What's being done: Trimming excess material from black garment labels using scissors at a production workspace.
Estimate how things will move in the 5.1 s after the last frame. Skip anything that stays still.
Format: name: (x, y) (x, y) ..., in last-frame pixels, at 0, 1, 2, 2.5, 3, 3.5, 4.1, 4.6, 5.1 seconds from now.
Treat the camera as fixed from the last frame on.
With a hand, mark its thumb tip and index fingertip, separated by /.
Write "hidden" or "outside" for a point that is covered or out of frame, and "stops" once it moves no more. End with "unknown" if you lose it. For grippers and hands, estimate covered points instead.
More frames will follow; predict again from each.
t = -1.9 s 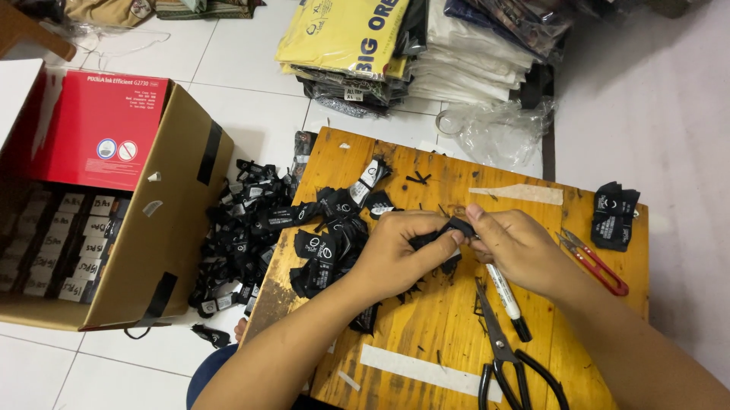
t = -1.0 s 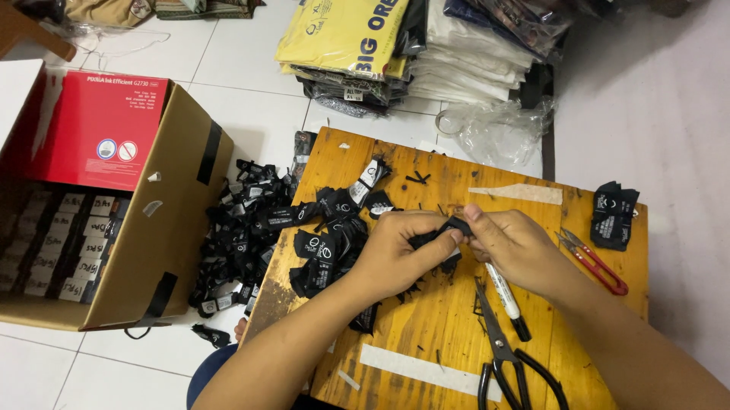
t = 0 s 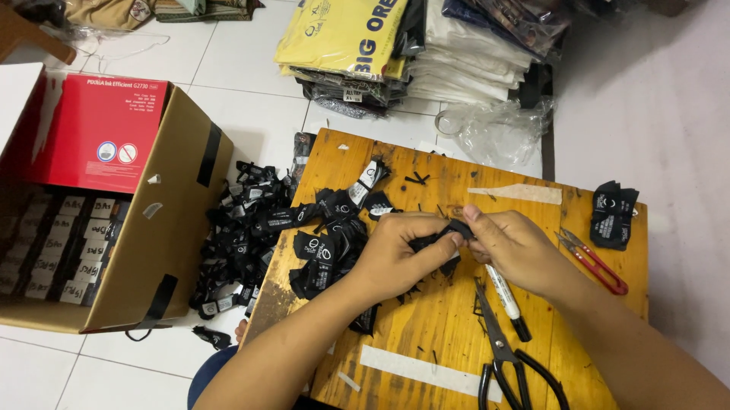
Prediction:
small dark metal thread snips: hidden (470, 220) (467, 223) (466, 222) (468, 219) (508, 217) (508, 220) (508, 214) (511, 230)
left hand: (458, 237)/(466, 247) (449, 229)/(454, 243) (449, 230)/(455, 246) (449, 229)/(454, 245) (451, 230)/(456, 242) (429, 212)/(441, 250) (443, 227)/(431, 162) (441, 218)/(441, 176) (457, 223)/(465, 222)
right hand: (472, 207)/(489, 263) (476, 198)/(489, 258) (476, 202)/(493, 260) (474, 202)/(493, 260) (480, 196)/(487, 254) (460, 237)/(462, 215) (458, 233)/(460, 230) (465, 220)/(465, 215) (460, 231)/(458, 225)

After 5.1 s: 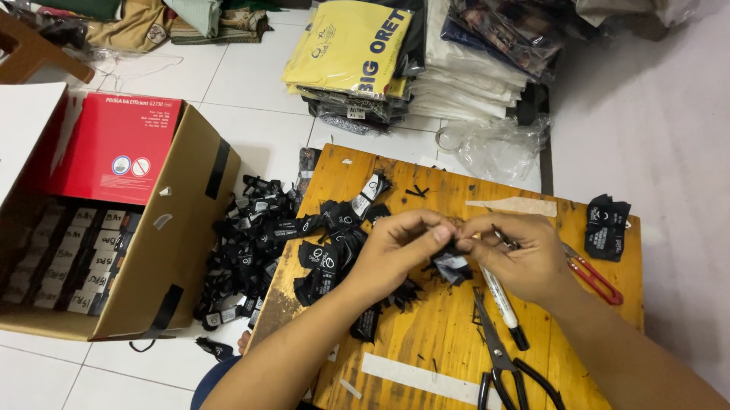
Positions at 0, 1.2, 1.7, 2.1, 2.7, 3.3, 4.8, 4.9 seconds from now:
black garment label: (451, 251) (438, 232) (438, 229) (438, 230) (440, 230) (441, 229) (445, 233) (447, 233)
small dark metal thread snips: (504, 238) (463, 233) (460, 234) (459, 235) (460, 235) (460, 235) hidden hidden
left hand: (453, 231)/(462, 230) (446, 237)/(455, 240) (438, 232)/(450, 239) (439, 235)/(450, 235) (441, 235)/(449, 235) (440, 236)/(451, 234) (447, 240)/(454, 240) (447, 242)/(455, 241)
right hand: (457, 239)/(455, 233) (475, 213)/(471, 264) (470, 220)/(480, 273) (468, 218)/(480, 271) stops

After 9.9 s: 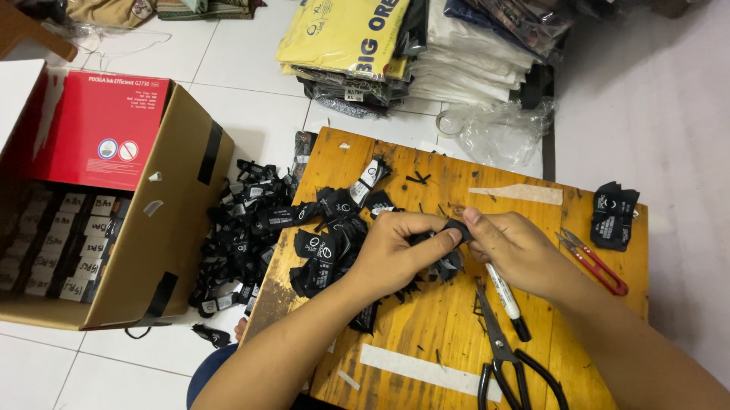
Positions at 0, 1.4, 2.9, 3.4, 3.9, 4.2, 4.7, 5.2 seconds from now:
black garment label: (454, 227) (456, 228) (450, 227) (456, 224) (452, 243) (458, 246) (438, 217) (443, 227)
small dark metal thread snips: hidden hidden (522, 219) (526, 211) (509, 218) (511, 216) (471, 215) (463, 231)
left hand: (457, 235)/(468, 236) (456, 236)/(465, 238) (436, 210)/(457, 194) (447, 229)/(455, 213) (470, 245)/(470, 237) (468, 250)/(476, 240) (449, 222)/(454, 227) (445, 233)/(453, 234)
right hand: (475, 208)/(491, 268) (475, 206)/(495, 265) (471, 235)/(470, 220) (477, 216)/(481, 218) (459, 243)/(465, 228) (461, 236)/(466, 225) (482, 202)/(473, 246) (472, 215)/(477, 262)

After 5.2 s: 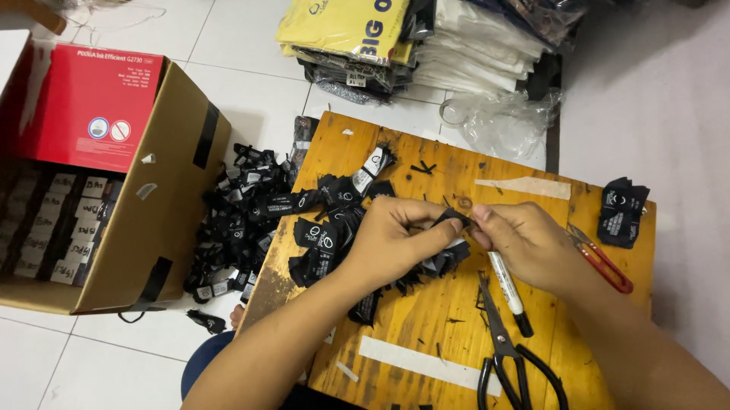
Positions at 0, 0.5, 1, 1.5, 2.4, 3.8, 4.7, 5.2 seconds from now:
small dark metal thread snips: (472, 224) (471, 224) (471, 222) (473, 223) (473, 223) hidden (501, 193) (515, 223)
left hand: (455, 226)/(463, 227) (452, 226)/(463, 225) (451, 226)/(462, 222) (455, 224)/(466, 223) (456, 227)/(464, 225) (459, 230)/(469, 228) (454, 208)/(467, 214) (455, 197)/(477, 211)
right hand: (482, 208)/(485, 257) (481, 204)/(488, 258) (479, 203)/(497, 259) (478, 203)/(493, 258) (480, 203)/(493, 260) (478, 205)/(493, 262) (516, 187)/(475, 215) (462, 240)/(469, 221)

